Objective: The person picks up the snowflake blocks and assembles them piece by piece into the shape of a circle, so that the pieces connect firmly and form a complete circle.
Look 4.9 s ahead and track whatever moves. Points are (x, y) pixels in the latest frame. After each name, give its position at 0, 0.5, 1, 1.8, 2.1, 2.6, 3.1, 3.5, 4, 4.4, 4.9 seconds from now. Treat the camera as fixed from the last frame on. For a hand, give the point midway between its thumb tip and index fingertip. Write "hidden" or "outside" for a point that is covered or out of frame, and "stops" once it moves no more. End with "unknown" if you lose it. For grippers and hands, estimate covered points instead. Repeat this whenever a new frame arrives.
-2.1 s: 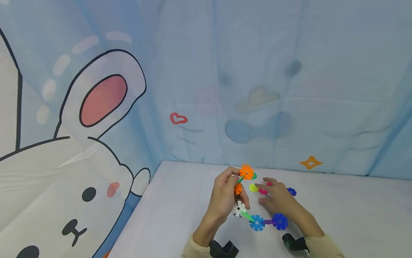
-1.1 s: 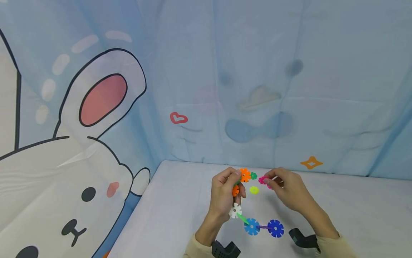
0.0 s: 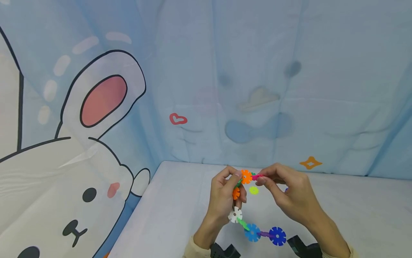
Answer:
multicolored snowflake block chain: (236, 214) (243, 213) (246, 212) (234, 205) (234, 206) (233, 208) (233, 206) (235, 209) (240, 212) (243, 213) (244, 213)
pink snowflake block: (256, 176) (260, 176) (259, 178) (252, 172) (251, 172) (253, 175) (249, 172) (248, 172) (252, 177) (253, 177) (247, 177)
yellow snowflake block: (254, 191) (254, 191) (254, 191) (254, 191) (254, 191) (267, 198) (264, 171) (268, 166) (268, 170) (268, 172) (260, 171)
right hand: (270, 178) (272, 176) (273, 178) (260, 182) (257, 195) (270, 199) (271, 171) (275, 165) (276, 172) (277, 176) (269, 173)

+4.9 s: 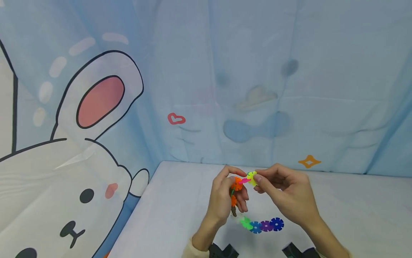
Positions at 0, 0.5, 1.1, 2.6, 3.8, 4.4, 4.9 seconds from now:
yellow snowflake block: (252, 178) (245, 172) (242, 173) (239, 170) (246, 173) (241, 172) (244, 174)
right hand: (266, 177) (276, 168) (258, 182) (265, 174) (270, 174) (280, 164) (277, 185)

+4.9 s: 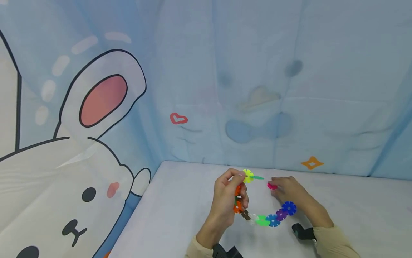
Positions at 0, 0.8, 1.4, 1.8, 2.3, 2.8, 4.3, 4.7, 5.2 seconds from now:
yellow snowflake block: (248, 176) (247, 176) (244, 174) (241, 174) (242, 177) (245, 181) (235, 188) (236, 189) (230, 184)
green snowflake block: (258, 178) (258, 177) (254, 175) (254, 174) (254, 177) (256, 182) (240, 181) (243, 184) (245, 183)
pink snowflake block: (272, 186) (270, 190) (267, 171) (272, 169) (269, 177) (269, 182) (248, 175) (252, 179) (251, 178)
right hand: (279, 187) (277, 191) (275, 173) (284, 167) (281, 176) (283, 184) (303, 191) (302, 192) (298, 193)

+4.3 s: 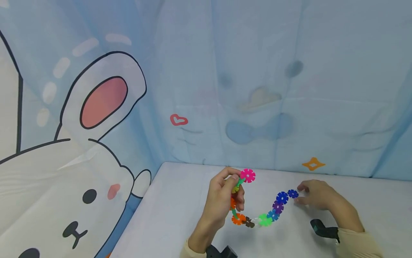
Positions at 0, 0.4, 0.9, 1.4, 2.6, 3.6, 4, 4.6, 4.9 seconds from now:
multicolored snowflake block chain: (248, 221) (249, 223) (250, 220) (249, 216) (255, 216) (259, 218) (262, 215) (259, 209) (260, 213)
yellow snowflake block: (236, 188) (237, 190) (230, 184) (225, 183) (226, 184) (229, 188) (226, 185) (220, 186) (222, 188)
pink snowflake block: (248, 176) (252, 179) (252, 178) (246, 174) (246, 173) (250, 176) (246, 173) (239, 172) (244, 176)
blue snowflake block: (293, 193) (293, 193) (289, 193) (278, 162) (257, 172) (258, 177) (257, 172) (252, 171) (256, 175)
right hand: (304, 192) (303, 193) (299, 193) (289, 166) (272, 174) (276, 175) (277, 163) (289, 173) (285, 178)

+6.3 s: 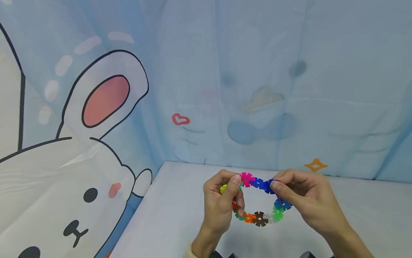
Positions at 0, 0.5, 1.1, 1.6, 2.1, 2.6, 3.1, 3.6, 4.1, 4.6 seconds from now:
multicolored snowflake block chain: (260, 219) (266, 215) (265, 217) (266, 215) (265, 216) (265, 216) (266, 217) (262, 217) (266, 217) (269, 220)

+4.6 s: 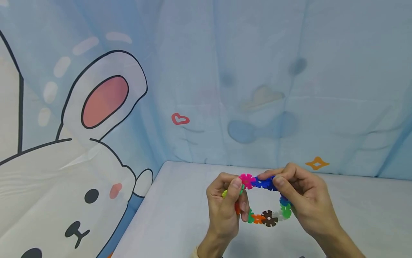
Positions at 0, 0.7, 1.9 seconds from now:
multicolored snowflake block chain: (270, 219) (266, 215) (265, 191)
yellow snowflake block: (225, 193) (225, 199) (249, 153)
green snowflake block: (243, 188) hidden (259, 151)
pink snowflake block: (247, 181) (247, 185) (270, 149)
blue snowflake block: (259, 182) (260, 185) (278, 156)
left hand: (252, 183) (253, 186) (264, 176)
right hand: (285, 182) (284, 185) (296, 162)

